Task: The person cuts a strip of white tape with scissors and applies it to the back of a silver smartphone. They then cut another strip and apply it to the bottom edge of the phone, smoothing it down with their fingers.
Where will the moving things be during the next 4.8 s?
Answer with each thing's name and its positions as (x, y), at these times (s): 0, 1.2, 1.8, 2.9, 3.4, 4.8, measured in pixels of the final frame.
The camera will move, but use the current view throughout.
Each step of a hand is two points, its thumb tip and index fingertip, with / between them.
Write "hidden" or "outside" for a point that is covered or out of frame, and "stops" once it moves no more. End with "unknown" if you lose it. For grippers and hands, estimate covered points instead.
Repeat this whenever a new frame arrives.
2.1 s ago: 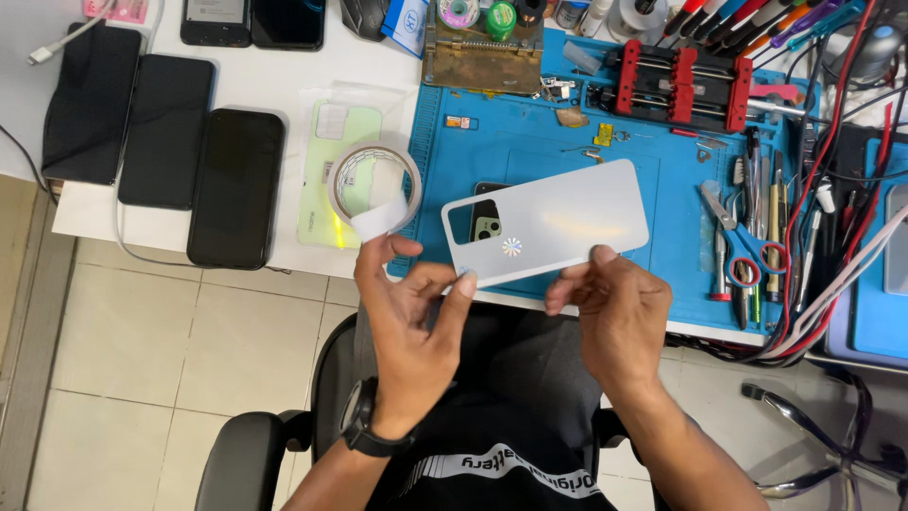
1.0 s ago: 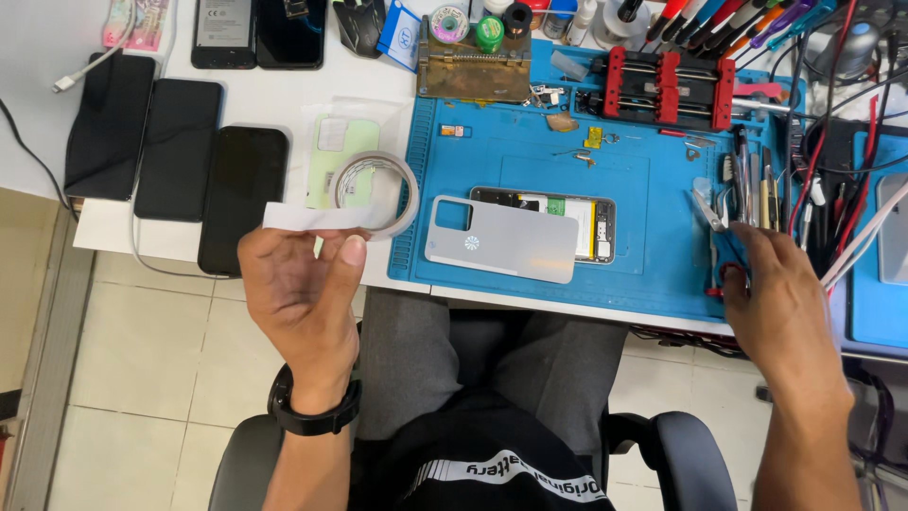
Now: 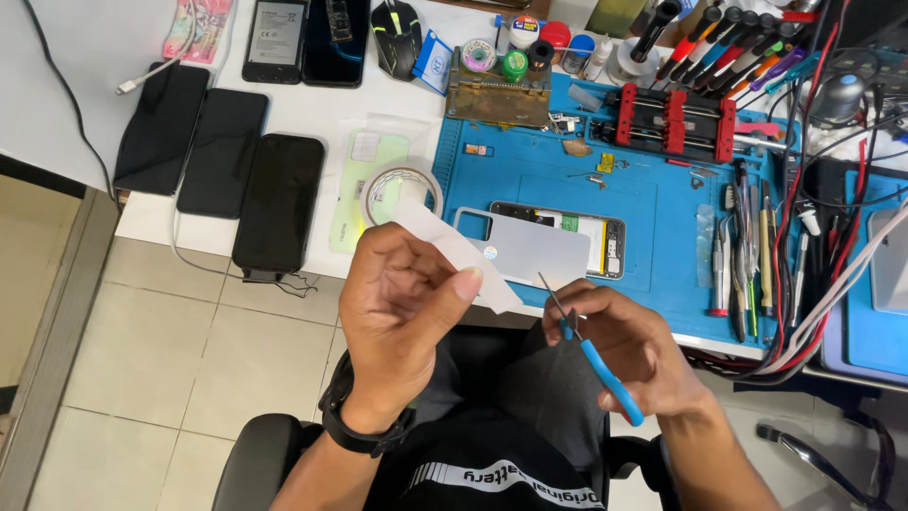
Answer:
blue-handled scissors: (589, 349) (548, 376) (543, 378) (539, 380) (544, 413) (549, 389)
wide white tape strip: (458, 253) (476, 286) (468, 292) (469, 290) (474, 299) (504, 325)
left hand: (472, 278)/(431, 249) (491, 318)/(450, 283) (484, 324)/(443, 282) (481, 315)/(465, 269) (486, 319)/(472, 269) (513, 351)/(495, 301)
right hand: (603, 401)/(564, 314) (559, 426)/(538, 329) (551, 427)/(537, 336) (546, 422)/(542, 343) (551, 446)/(531, 359) (550, 429)/(548, 347)

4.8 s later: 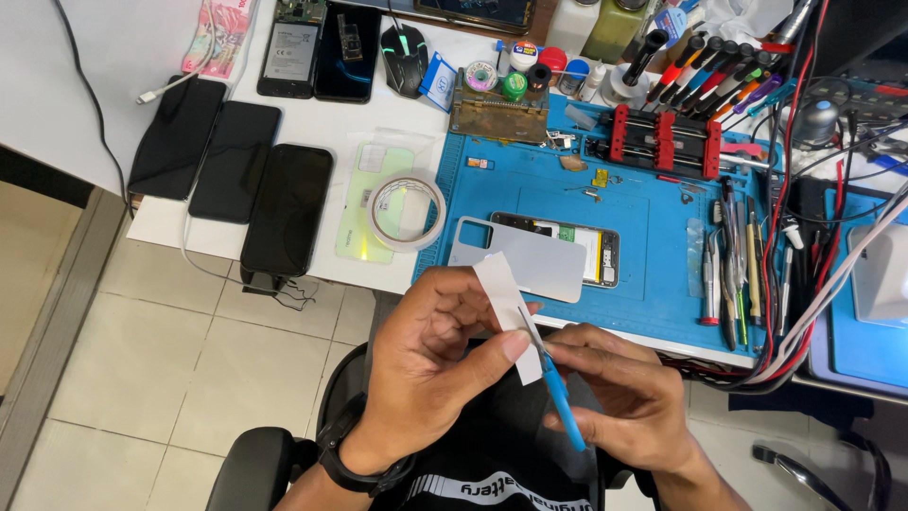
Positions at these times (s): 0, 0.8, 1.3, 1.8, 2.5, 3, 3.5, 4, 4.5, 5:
blue-handled scissors: (552, 376) (539, 382) (544, 379) (546, 380) (548, 379) (551, 384) (551, 378) (546, 376) (536, 379) (630, 307)
wide white tape strip: (509, 317) (497, 331) (514, 347) (518, 353) (518, 356) (522, 375) (530, 373) (395, 226) (508, 234) (442, 184)
thin white tape strip: hidden hidden hidden hidden hidden hidden hidden (518, 334) (505, 348) (507, 288)
left hand: (517, 341)/(501, 293) (496, 328)/(488, 311) (515, 348)/(500, 330) (510, 341)/(498, 350) (512, 342)/(499, 353) (516, 348)/(504, 364) (525, 353)/(511, 368) (491, 347)/(397, 241) (486, 338)/(508, 254) (485, 290)/(440, 201)
right hand: (551, 424)/(549, 345) (536, 429)/(540, 350) (537, 424)/(545, 347) (539, 423)/(547, 345) (548, 417)/(549, 348) (547, 422)/(553, 349) (558, 415)/(559, 350) (558, 408)/(553, 348) (554, 413)/(533, 357) (630, 337)/(635, 279)

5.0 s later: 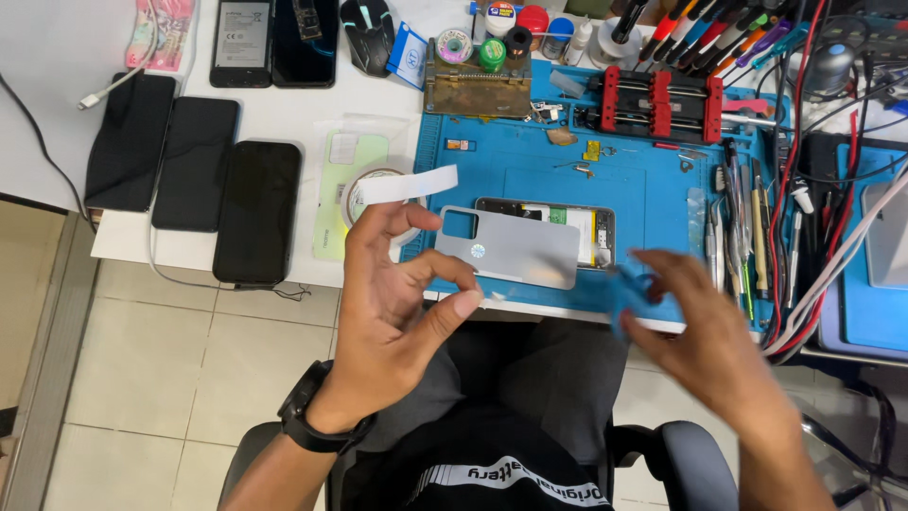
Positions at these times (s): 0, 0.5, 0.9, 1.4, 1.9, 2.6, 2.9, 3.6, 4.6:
blue-handled scissors: (629, 291) (748, 224) stops
wide white tape strip: (409, 185) (454, 186) (440, 193) (416, 163) (402, 152) (461, 149) (470, 156) (475, 178) (423, 191)
thin white tape strip: (490, 295) (522, 299) (528, 288) (500, 227) (469, 210) (513, 217) (530, 218) (551, 206) (617, 231)
left hand: (467, 297)/(408, 205) (501, 296)/(442, 199) (505, 281)/(449, 216) (472, 223)/(422, 170) (438, 206)/(396, 145) (480, 216)/(462, 151) (493, 217)/(472, 153) (526, 224)/(478, 167) (430, 195)/(418, 190)
right hand: (630, 322)/(633, 261) (637, 301)/(638, 254) (553, 299)/(554, 280) (524, 230)/(522, 226) (503, 217)/(496, 219) (547, 219)/(546, 222) (570, 219)/(566, 217) (605, 219)/(604, 201) (634, 229)/(625, 232)

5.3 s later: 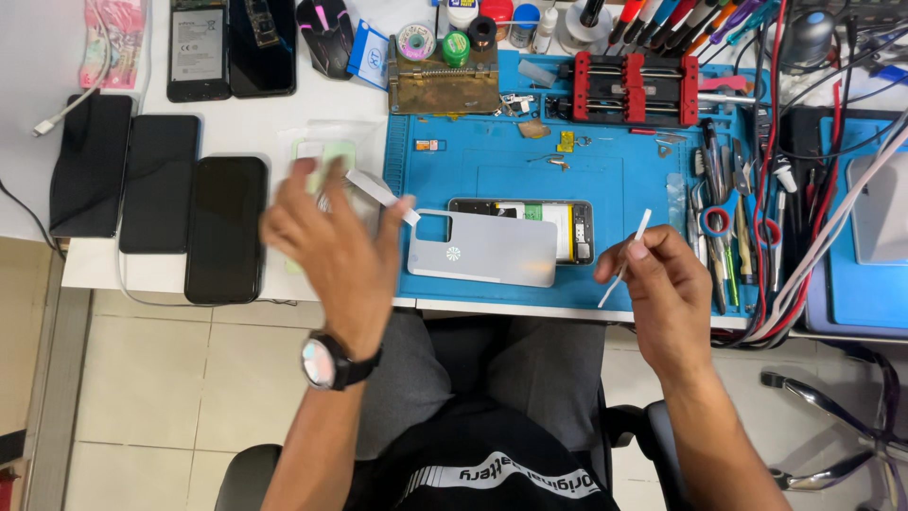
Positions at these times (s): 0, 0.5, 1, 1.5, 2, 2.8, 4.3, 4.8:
silver phone back cover: (482, 248) (514, 254) (542, 259) (521, 248) stops
thin white tape strip: (624, 258) (632, 277) (592, 294) (484, 285) (467, 286) stops
left hand: (428, 202)/(364, 164) (547, 257)/(559, 232) (489, 258)/(489, 231) (455, 276)/(455, 250) (447, 274)/(458, 266) (448, 277)/(451, 257) (449, 277)/(453, 257) (459, 285)/(453, 258)
right hand: (638, 246)/(625, 258) (641, 269)/(625, 282) (590, 308)/(583, 313) (499, 283)/(501, 294) (477, 282)/(490, 294) stops

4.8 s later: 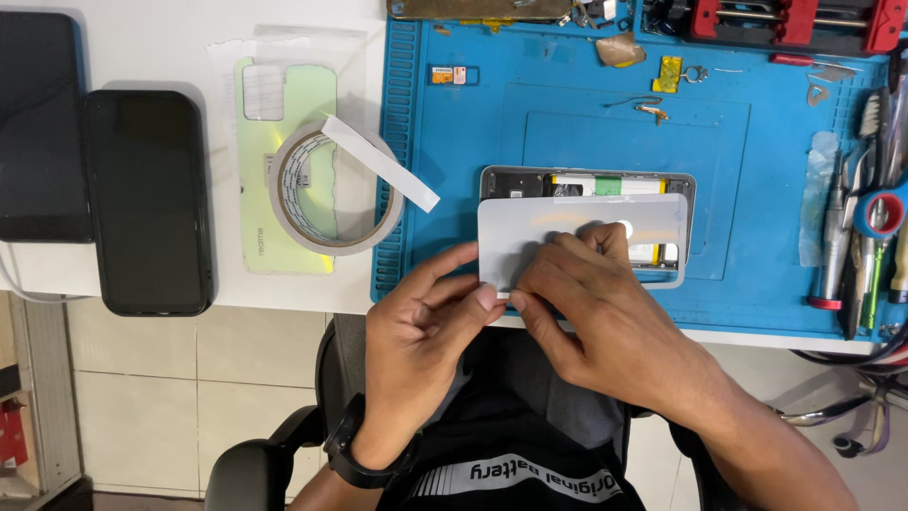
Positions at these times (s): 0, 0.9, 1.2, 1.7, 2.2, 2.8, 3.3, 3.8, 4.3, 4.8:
thin white tape strip: (505, 295) (504, 293) (503, 292) (503, 294) (511, 292) (512, 293) (528, 288) (542, 289) stops
left hand: (491, 294)/(482, 248) (491, 293)/(471, 235) (491, 293)/(470, 234) (493, 296)/(472, 238) (493, 295)/(474, 240) (493, 294)/(474, 239) (522, 292)/(488, 237) stops
right hand: (515, 296)/(528, 306) (515, 291)/(531, 302) (515, 290)/(532, 301) (517, 291)/(544, 297) (536, 294)/(567, 302) (537, 290)/(566, 300) (546, 284)/(568, 291) (565, 290)/(593, 300) stops

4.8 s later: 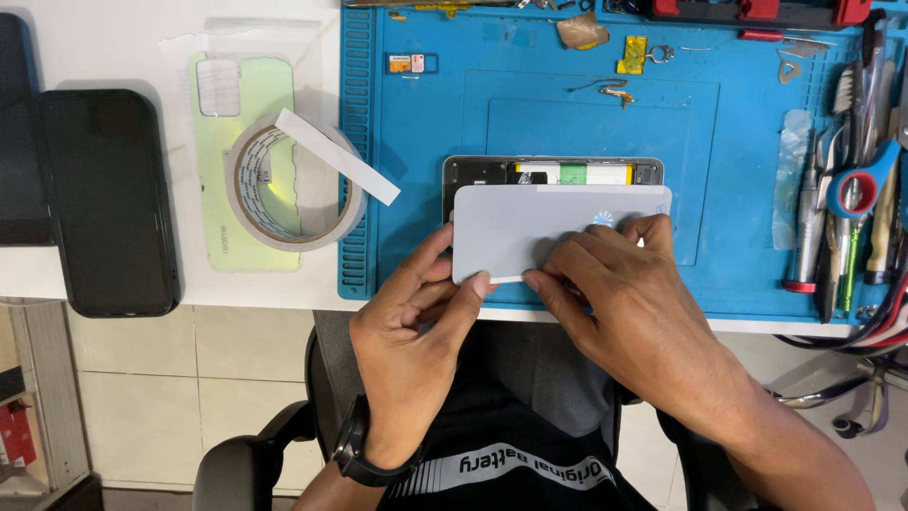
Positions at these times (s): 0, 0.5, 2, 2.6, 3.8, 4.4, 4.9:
silver phone back cover: (560, 233) (562, 232) (460, 313) (484, 328) (492, 309) (486, 317) (487, 327)
thin white tape strip: (508, 280) (509, 280) (451, 387) (454, 404) (468, 375) (461, 390) (460, 397)
left hand: (483, 281)/(447, 229) (484, 279)/(447, 229) (394, 428)/(317, 400) (396, 424)/(324, 400) (471, 384)/(468, 357) (469, 401)/(466, 369) (468, 407)/(465, 377)
right hand: (530, 278)/(559, 286) (532, 279)/(559, 285) (521, 380)/(542, 341) (543, 391)/(547, 381) (545, 358)/(548, 356) (547, 361)/(550, 365) (546, 362)/(550, 366)

